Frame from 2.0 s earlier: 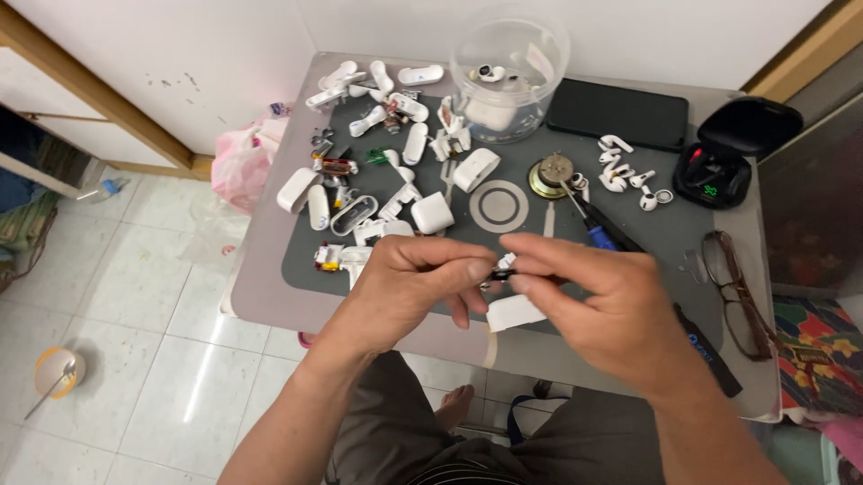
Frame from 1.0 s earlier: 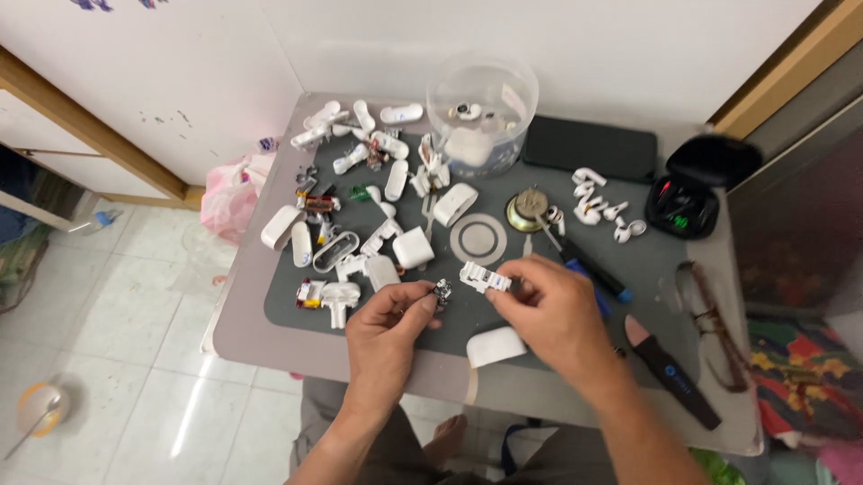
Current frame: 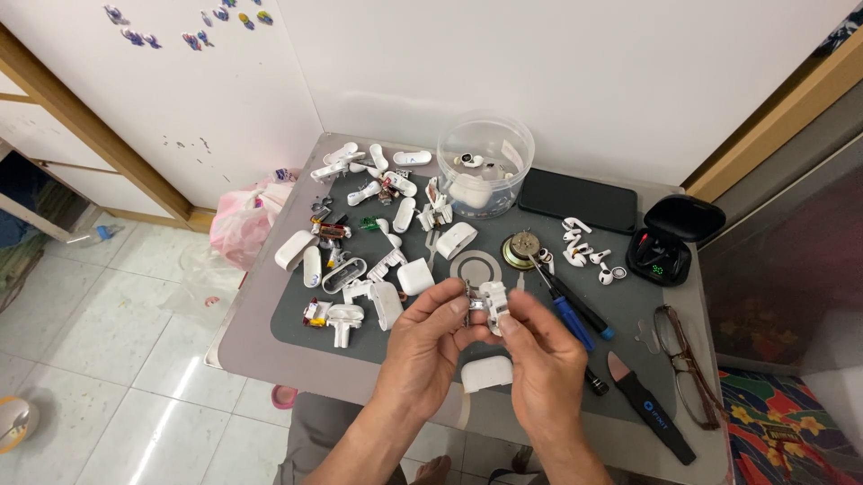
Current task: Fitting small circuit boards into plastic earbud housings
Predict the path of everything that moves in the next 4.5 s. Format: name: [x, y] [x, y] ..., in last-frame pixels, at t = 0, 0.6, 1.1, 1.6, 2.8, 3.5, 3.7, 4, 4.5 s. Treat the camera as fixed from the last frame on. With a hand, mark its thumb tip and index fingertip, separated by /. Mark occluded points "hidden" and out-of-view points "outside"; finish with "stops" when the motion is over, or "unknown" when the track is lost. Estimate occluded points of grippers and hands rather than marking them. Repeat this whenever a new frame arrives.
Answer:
left hand: [462, 301]/[465, 286] [475, 310]/[472, 289] [481, 305]/[485, 290] [476, 297]/[482, 285] [472, 288]/[475, 281] [463, 297]/[466, 285] [463, 297]/[465, 283] [468, 295]/[471, 285] [464, 289]/[467, 280]
right hand: [505, 322]/[513, 294] [505, 324]/[523, 292] [509, 326]/[519, 299] [518, 320]/[518, 301] [516, 324]/[520, 306] [502, 343]/[516, 319] [504, 337]/[517, 304] [519, 314]/[511, 307] [510, 316]/[501, 309]

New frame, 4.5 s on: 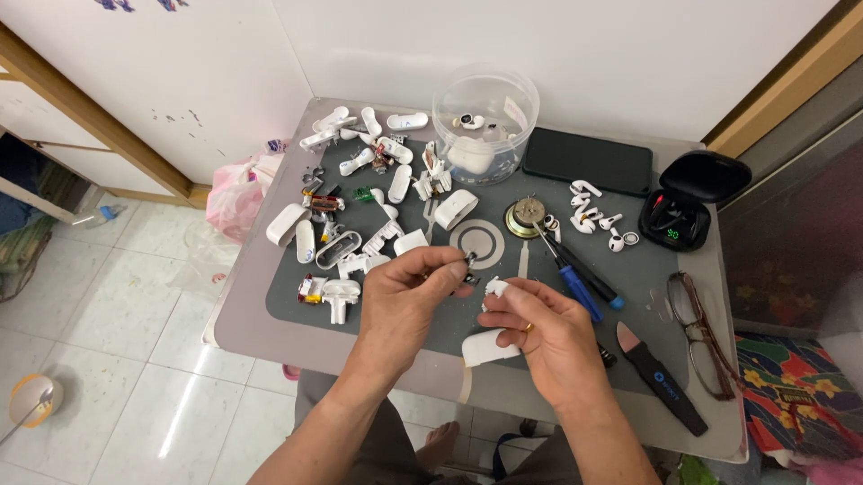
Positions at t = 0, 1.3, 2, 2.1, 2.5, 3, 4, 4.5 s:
small black circuit board: [471, 268] [469, 275] [462, 270] [461, 268] [460, 269] [457, 276] [464, 278] [438, 276]
white plastic inner housing frame: [496, 288] [500, 293] [491, 292] [487, 291] [486, 293] [498, 285] [506, 301] [479, 301]
left hand: [461, 267]/[464, 257] [457, 271]/[462, 265] [453, 265]/[457, 255] [453, 265]/[456, 252] [456, 265]/[460, 250] [452, 271]/[455, 258] [456, 274]/[457, 265] [429, 277]/[432, 267]
right hand: [512, 293]/[503, 285] [529, 287]/[515, 295] [503, 309]/[509, 281] [499, 309]/[505, 280] [496, 311]/[499, 278] [516, 297]/[514, 278] [495, 314]/[496, 300] [473, 315]/[470, 274]

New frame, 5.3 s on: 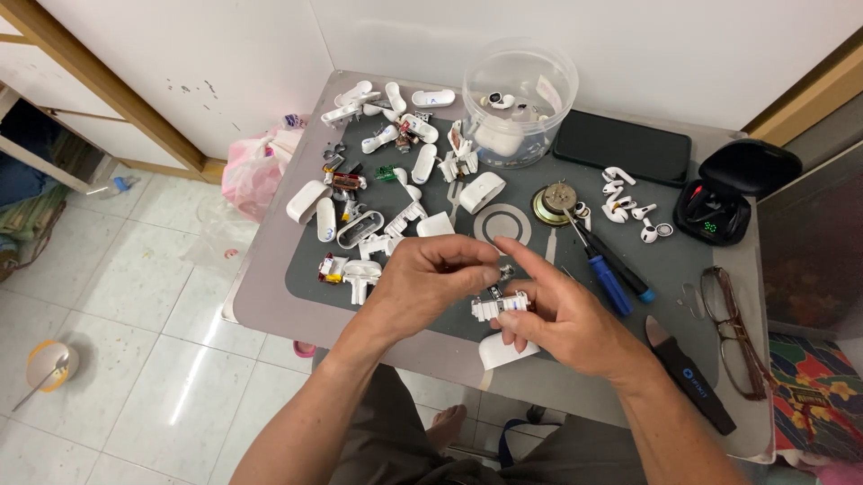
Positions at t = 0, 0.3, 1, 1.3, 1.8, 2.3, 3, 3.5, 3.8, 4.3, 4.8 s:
small black circuit board: [502, 279] [507, 285] [514, 292] [517, 299] [501, 304] [505, 289] [506, 289] [506, 297] [509, 297] [508, 284] [507, 284]
white plastic inner housing frame: [499, 306] [501, 308] [503, 310] [509, 308] [512, 300] [511, 285] stops
left hand: [492, 278]/[499, 256] [497, 281]/[506, 264] [511, 291]/[516, 279] [521, 298]/[530, 289] [491, 317]/[520, 285] [486, 297]/[511, 264] [493, 300]/[500, 251] [494, 299]/[509, 274] [498, 295]/[517, 274] [499, 298]/[497, 272] [505, 296]/[501, 267]
right hand: [506, 319]/[497, 241] [511, 326]/[505, 243] [511, 333]/[506, 248] [506, 331]/[504, 242] [503, 326]/[517, 240] [513, 312]/[509, 266] [530, 299]/[524, 273] [524, 308]/[522, 270] [524, 307]/[524, 268] [557, 290]/[545, 270] [770, 445]/[719, 429]

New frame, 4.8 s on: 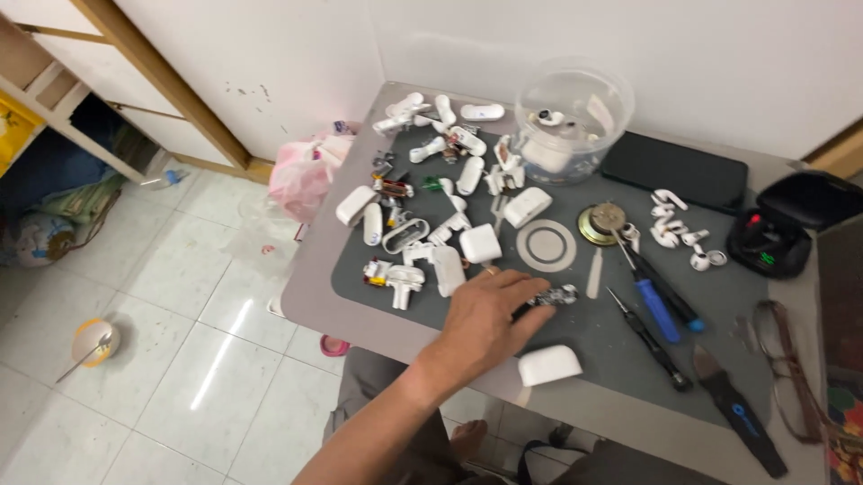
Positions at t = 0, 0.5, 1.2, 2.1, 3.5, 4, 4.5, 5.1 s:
small black circuit board: [552, 298] [515, 314] [522, 333] stops
copper-colored battery assembly: [392, 189] [392, 189] [392, 189] [392, 167] [399, 198] [340, 139] [363, 167] [406, 175]
left hand: [553, 309]/[550, 280] [513, 323]/[505, 305] [368, 195]/[367, 175] [372, 163]/[381, 167] [383, 193]/[404, 185] [322, 141]/[335, 135] [347, 155]/[351, 153] [393, 150]/[399, 155]
right hand: outside/[767, 469] [650, 352]/[659, 315] [606, 362]/[603, 334] [614, 356]/[611, 335] [612, 357]/[606, 339] [611, 362]/[609, 332] [618, 357]/[612, 336] [620, 360]/[615, 337]

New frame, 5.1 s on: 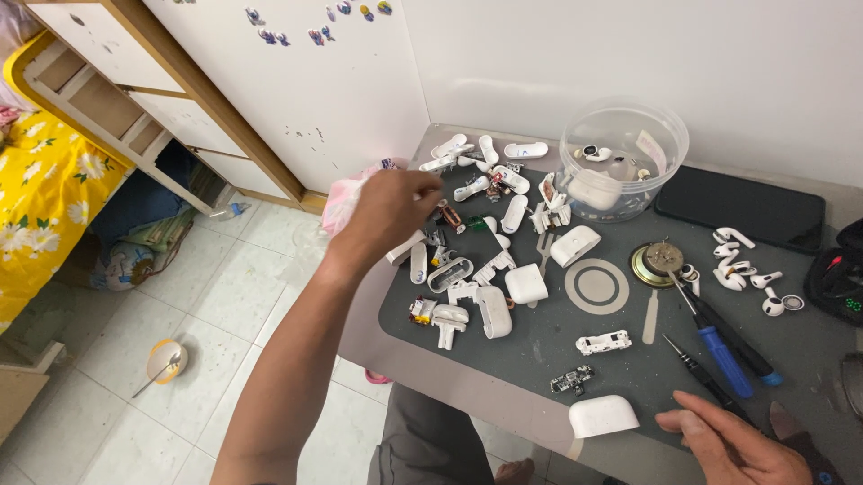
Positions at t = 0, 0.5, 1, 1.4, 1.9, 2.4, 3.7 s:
white plastic inner housing frame: [604, 342] [604, 342] [604, 342] [604, 342] [606, 344] [616, 353] [624, 367]
left hand: [438, 193]/[444, 197] [377, 248]/[382, 241] [380, 255]/[384, 248] [380, 255]/[387, 247] [379, 252]/[384, 245] stops
right hand: [681, 414]/[673, 387] [678, 420]/[674, 382] [680, 426]/[672, 394] [659, 401]/[658, 363] [628, 352]/[629, 354] [635, 359]/[635, 365] [648, 392]/[660, 335]

